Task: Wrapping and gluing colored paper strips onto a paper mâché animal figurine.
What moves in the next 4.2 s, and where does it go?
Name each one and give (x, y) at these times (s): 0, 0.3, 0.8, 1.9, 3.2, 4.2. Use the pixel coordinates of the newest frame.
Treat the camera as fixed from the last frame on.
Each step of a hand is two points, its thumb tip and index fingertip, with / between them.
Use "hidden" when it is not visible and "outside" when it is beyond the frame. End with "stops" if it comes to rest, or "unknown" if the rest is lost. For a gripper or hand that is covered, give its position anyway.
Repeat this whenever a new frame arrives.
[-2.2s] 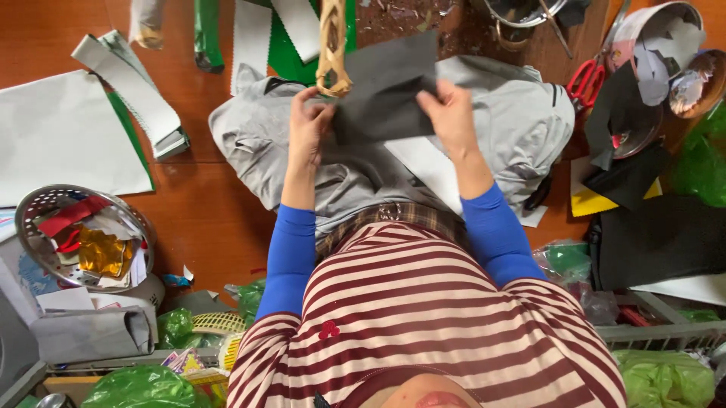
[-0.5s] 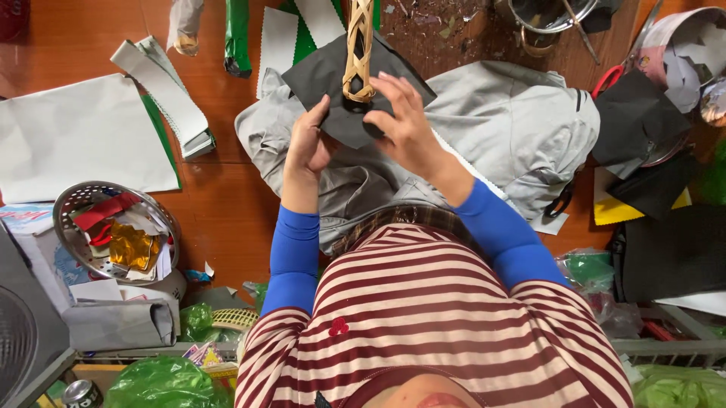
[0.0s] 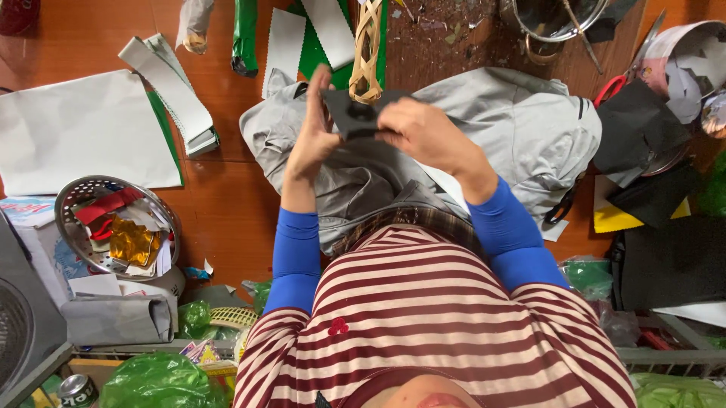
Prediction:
black paper sheet: (361, 116) (392, 137) (378, 107) (357, 74) (377, 86) (395, 88)
paper mâché animal figurine: (368, 45) (368, 45) (368, 45) (368, 45) (382, 28) (394, 28)
left hand: (358, 139)/(329, 72) (361, 153)/(363, 142) (328, 101)/(319, 84) (352, 98)/(344, 72) (377, 56)/(355, 30) (401, 61)/(395, 49)
right hand: (380, 131)/(386, 120) (400, 130)/(403, 117) (412, 120)/(402, 90) (380, 72)/(390, 71) (376, 56)/(384, 59) (403, 76)/(409, 79)

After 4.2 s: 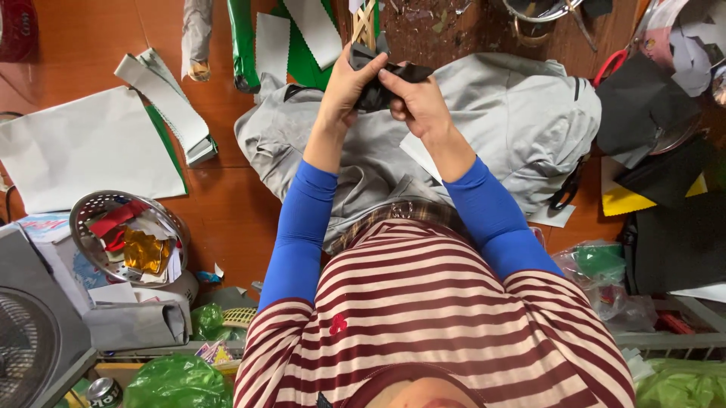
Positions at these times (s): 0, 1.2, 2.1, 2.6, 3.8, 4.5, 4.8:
green and white paper strip: (420, 154) (420, 154) (444, 139) hidden (455, 98) (440, 94) (438, 64)
paper mâché animal figurine: (363, 25) (360, 33) (367, 14) outside (364, 11) stops
left hand: (383, 56)/(376, 43) (369, 54)/(373, 48) (374, 53)/(372, 37) (371, 53)/(371, 42) (314, 81)/(346, 85) (341, 72)/(343, 77) (340, 75)/(347, 80)
right hand: (385, 71)/(392, 73) (370, 59)/(368, 54) (456, 117)/(454, 112) unknown

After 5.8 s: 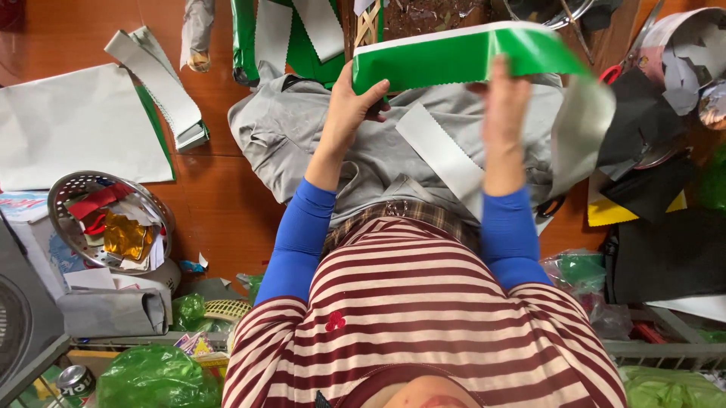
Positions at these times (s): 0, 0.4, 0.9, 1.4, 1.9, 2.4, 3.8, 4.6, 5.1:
black paper sheet: (375, 107) (380, 105) (385, 102) (383, 106) (375, 133) stops
green and white paper strip: (493, 51) (444, 66) (404, 44) (327, 43) (287, 31) (410, 35) outside outside (360, 49)
paper mâché animal figurine: (366, 23) (377, 25) (378, 18) (378, 18) (373, 13) outside outside outside outside
left hand: (385, 81)/(372, 60) (386, 84)/(376, 62) (361, 71)/(362, 51) (306, 71)/(285, 59) outside (382, 65)/(365, 53) outside (368, 43)/(347, 10) (391, 80)/(345, 6)
right hand: (500, 53)/(486, 57) (375, 84)/(392, 47) (362, 52)/(354, 51) (362, 53)/(357, 50) (356, 64)/(392, 18) (394, 55)/(390, 63) (369, 38)/outside (378, 19)/(371, 22) outside

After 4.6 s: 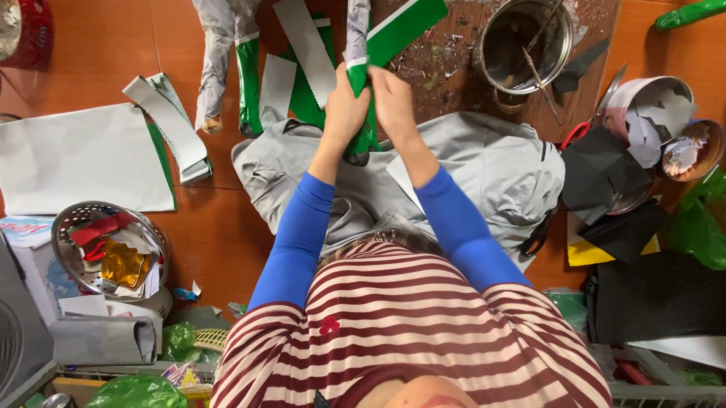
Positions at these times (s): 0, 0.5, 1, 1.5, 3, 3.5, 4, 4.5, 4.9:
green and white paper strip: (388, 40) (360, 93) (361, 116) (395, 37) (388, 7) (363, 107) (355, 90) (354, 107) (356, 103)
paper mâché animal figurine: (357, 40) (365, 25) (247, 3) outside outside outside outside outside outside
thin wooden glue stick: (542, 86) (542, 86) (542, 86) (542, 86) (542, 86) (542, 86) (542, 86) (526, 90) (492, 112)
left hand: (366, 88)/(349, 61) (386, 119)/(347, 58) (378, 2)/outside (373, 58)/(343, 26) (369, 29)/outside (370, 39)/(345, 1) outside (348, 5)/outside (350, 3)/outside
right hand: (376, 68)/(369, 70) (361, 40)/(350, 50) (357, 59)/(370, 44) (380, 56)/(376, 58) (384, 18)/(381, 37) (352, 1)/(348, 13) outside (524, 107)/(532, 90) (466, 134)/(477, 124)

